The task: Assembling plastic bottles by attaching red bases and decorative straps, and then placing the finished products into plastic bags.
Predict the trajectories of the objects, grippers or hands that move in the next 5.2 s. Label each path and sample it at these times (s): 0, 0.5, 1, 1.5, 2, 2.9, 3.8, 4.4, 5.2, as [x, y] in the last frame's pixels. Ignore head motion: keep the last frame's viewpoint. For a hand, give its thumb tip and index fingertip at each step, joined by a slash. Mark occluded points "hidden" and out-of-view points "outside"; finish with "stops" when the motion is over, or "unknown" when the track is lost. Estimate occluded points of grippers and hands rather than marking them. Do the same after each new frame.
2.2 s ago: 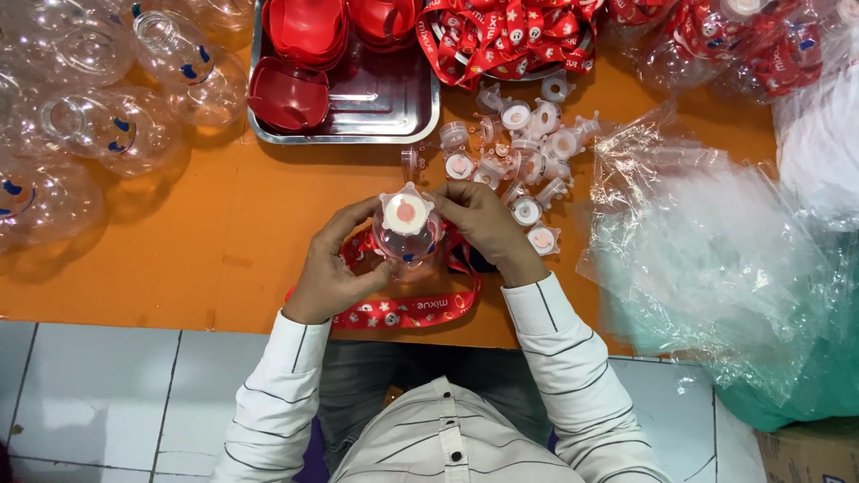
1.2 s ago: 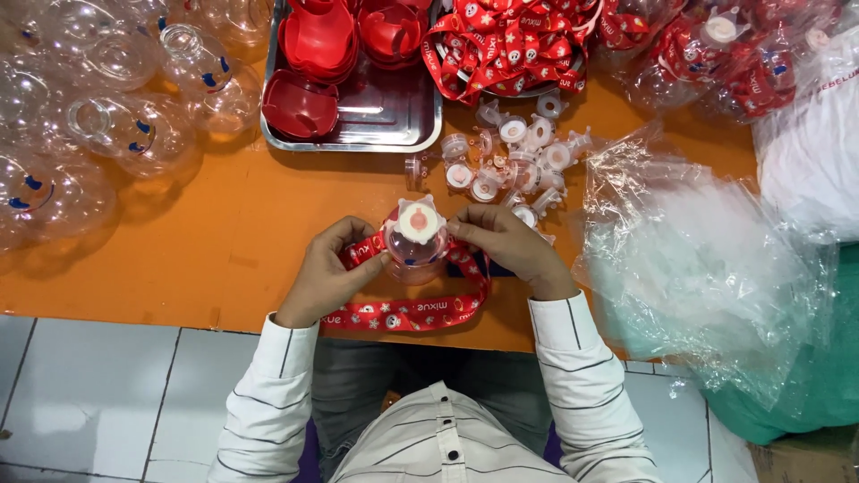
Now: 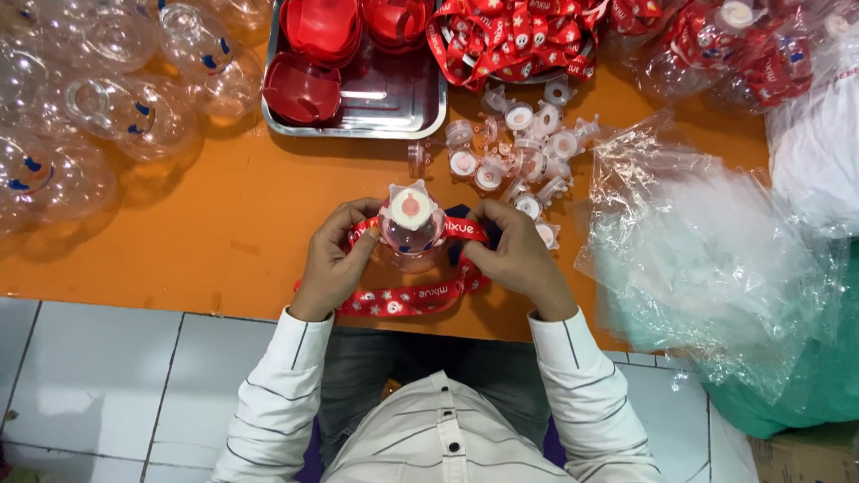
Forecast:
clear bottle with red base and red strap: [411, 233] [419, 238] [416, 234] [412, 240] [411, 238] [425, 236] [428, 238] stops
left hand: [379, 229]/[371, 240] [370, 223]/[371, 236] [391, 248]/[370, 219] [418, 273]/[398, 206] [409, 276]/[386, 205] [310, 258]/[306, 220] [374, 265]/[370, 244] [368, 275]/[367, 279] [387, 282]/[373, 239]
right hand: [467, 250]/[465, 235] [451, 236]/[454, 241] [445, 227]/[448, 236] [447, 227]/[450, 232] [468, 251]/[468, 242] [503, 237]/[506, 214] [403, 314]/[403, 305] [365, 282]/[364, 279] [362, 285]/[363, 289]

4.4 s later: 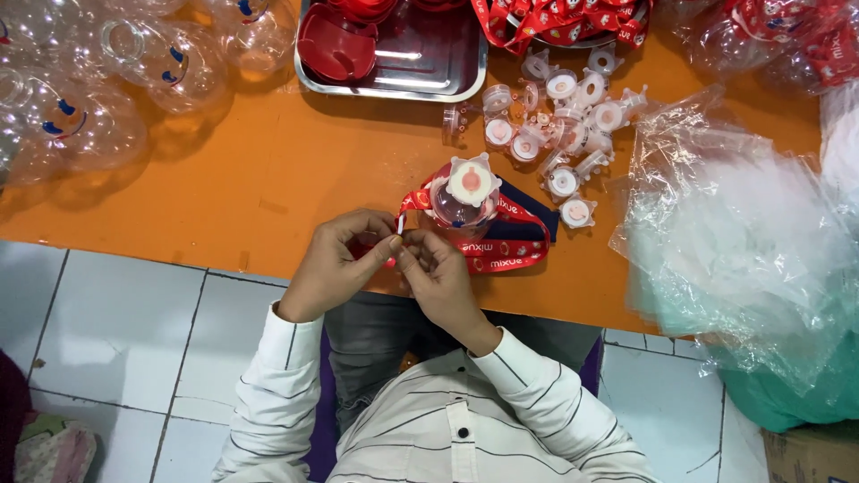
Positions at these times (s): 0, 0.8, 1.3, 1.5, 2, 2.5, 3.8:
left hand: [398, 238]/[396, 242] [416, 247]/[404, 202] [413, 235]/[402, 200] [409, 233]/[398, 199] [406, 227]/[402, 195] [412, 226]/[406, 191] [316, 202]/[328, 181]
right hand: [393, 246]/[391, 244] [390, 249]/[390, 253] [393, 254]/[386, 263] [392, 256]/[388, 265] [396, 249]/[385, 259] [376, 266]/[382, 269] [565, 216]/[579, 192]

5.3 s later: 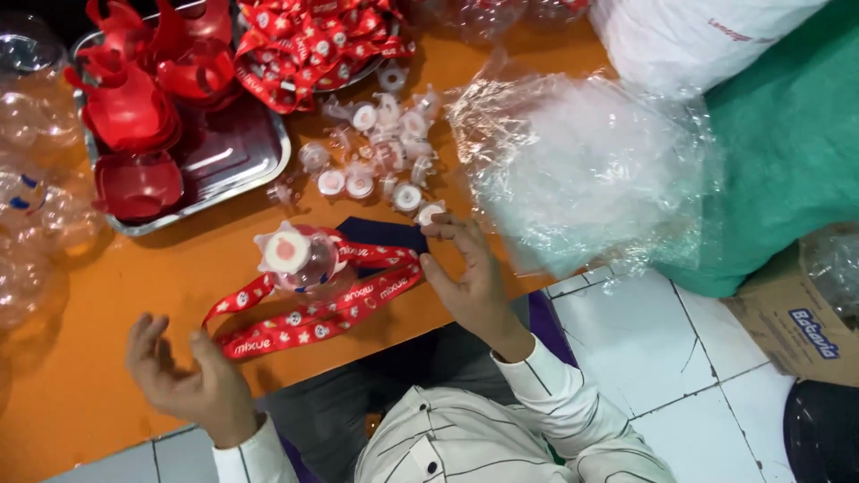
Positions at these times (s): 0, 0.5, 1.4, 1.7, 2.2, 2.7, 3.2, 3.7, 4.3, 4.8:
clear plastic bag: hidden hidden [593, 71] [588, 141] [409, 269] [399, 302] [370, 302] [379, 334] [381, 391] [375, 383]
left hand: [188, 330]/[162, 322] [335, 376]/[336, 365] [378, 336]/[390, 336] [427, 323]/[426, 289] [400, 286]/[431, 262] [360, 320]/[389, 300] [307, 401]/[273, 370] [337, 365]/[367, 314] [351, 364]/[379, 337] [357, 359]/[375, 318]
right hand: [423, 257]/[424, 232] [530, 200]/[545, 172] [598, 129]/[586, 107] [565, 214]/[570, 167] [503, 285]/[499, 242] [473, 277]/[464, 270] [451, 299]/[451, 287] [406, 359]/[383, 334] [360, 334]/[349, 310] [367, 314]/[357, 288]

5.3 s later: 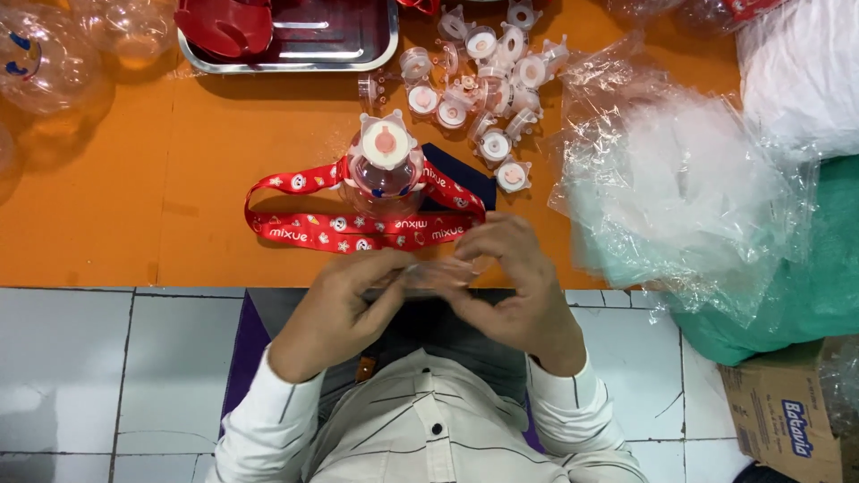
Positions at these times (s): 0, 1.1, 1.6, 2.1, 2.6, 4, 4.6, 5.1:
clear bottle with red base and red strap: [385, 170] [447, 207] [463, 206] stops
clear plastic bag: [432, 284] [255, 144] [282, 150] [242, 154] [231, 157] [237, 156] [243, 158] [238, 163]
left hand: [406, 282]/[424, 262] [237, 180]/[228, 171] [244, 200]/[237, 178] [295, 212]/[275, 197] [304, 206]/[285, 182] [308, 214]/[297, 184] [307, 216]/[294, 185] [295, 220]/[282, 186]
right hand: [441, 285]/[456, 253] [413, 232]/[422, 170] [439, 248]/[497, 182] [324, 256]/[336, 227] [324, 228]/[326, 223] [331, 193]/[332, 174] [365, 202]/[356, 152] [364, 203]/[361, 136]

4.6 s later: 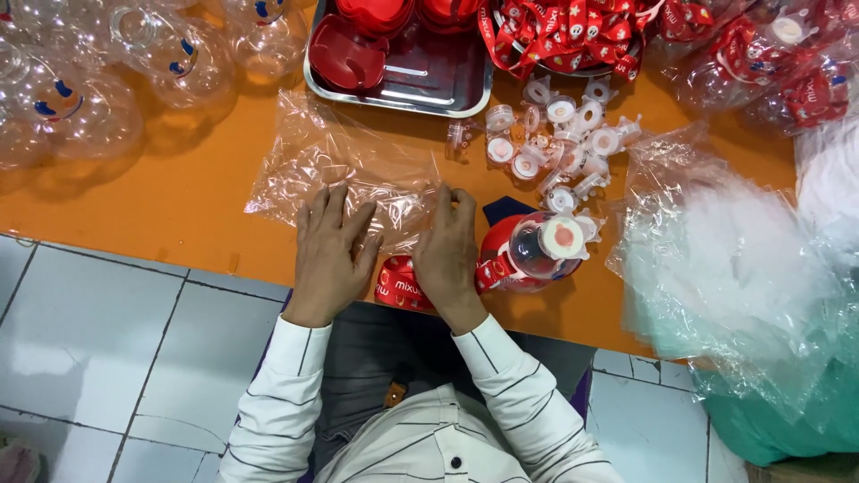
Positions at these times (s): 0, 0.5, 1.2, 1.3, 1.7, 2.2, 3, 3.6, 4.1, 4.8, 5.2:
clear bottle with red base and red strap: [533, 250] [533, 250] [536, 244] [538, 253] [559, 301] [520, 294] [436, 273] [420, 275] [431, 287] [442, 279] [463, 267]
clear plastic bag: [349, 174] [346, 178] [339, 171] [335, 167] [324, 164] [324, 164] [315, 162] [342, 184] [337, 206] [404, 162] [474, 143]
left hand: [381, 234]/[374, 205] [370, 236]/[363, 203] [401, 241]/[367, 190] [392, 248]/[363, 193] [354, 252]/[305, 201] [335, 229]/[319, 221] [331, 218]/[327, 218] [355, 242]/[354, 237] [401, 275]/[408, 265] [368, 289]/[336, 235] [406, 259]/[419, 229]
right hand: [434, 231]/[437, 185] [436, 232]/[450, 172] [513, 224]/[549, 188] [534, 239]/[559, 201] [558, 348]/[588, 269] [536, 358]/[554, 267] [461, 333]/[460, 253] [445, 334]/[448, 255] [450, 338]/[445, 252] [478, 338]/[469, 254] [494, 322]/[495, 243]

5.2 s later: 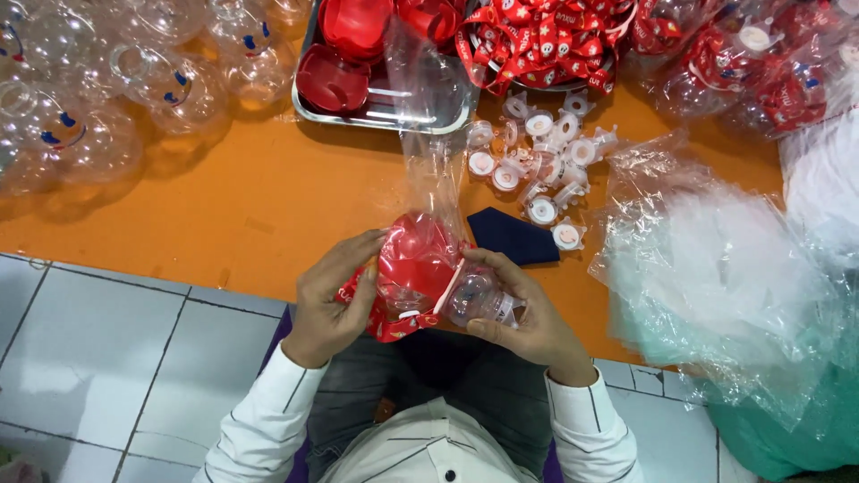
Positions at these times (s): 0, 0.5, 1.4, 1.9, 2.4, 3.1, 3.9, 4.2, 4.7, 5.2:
clear bottle with red base and red strap: [440, 276] [450, 292] [451, 263] [451, 274] [448, 266] [439, 270] [446, 269] [444, 268] [447, 265] [439, 268]
clear plastic bag: [429, 154] [436, 174] [432, 161] [434, 161] [421, 167] [432, 156] [441, 158] [435, 161] [438, 157] [451, 165]
left hand: [376, 268]/[388, 238] [398, 243]/[409, 229] [388, 245]/[388, 240] [372, 248]/[381, 238] [380, 261]/[382, 266] [378, 277]/[363, 252] [379, 246]/[378, 240] [392, 267]/[384, 264] [395, 273]/[382, 261] [379, 244]/[373, 238]
right hand: [466, 327]/[466, 251] [485, 341]/[472, 263] [477, 319]/[495, 245] [485, 324]/[487, 247] [488, 314]/[485, 243] [489, 319]/[468, 272] [502, 302]/[471, 276] [498, 306]/[468, 273] [495, 306]/[469, 265] [478, 322]/[469, 271]

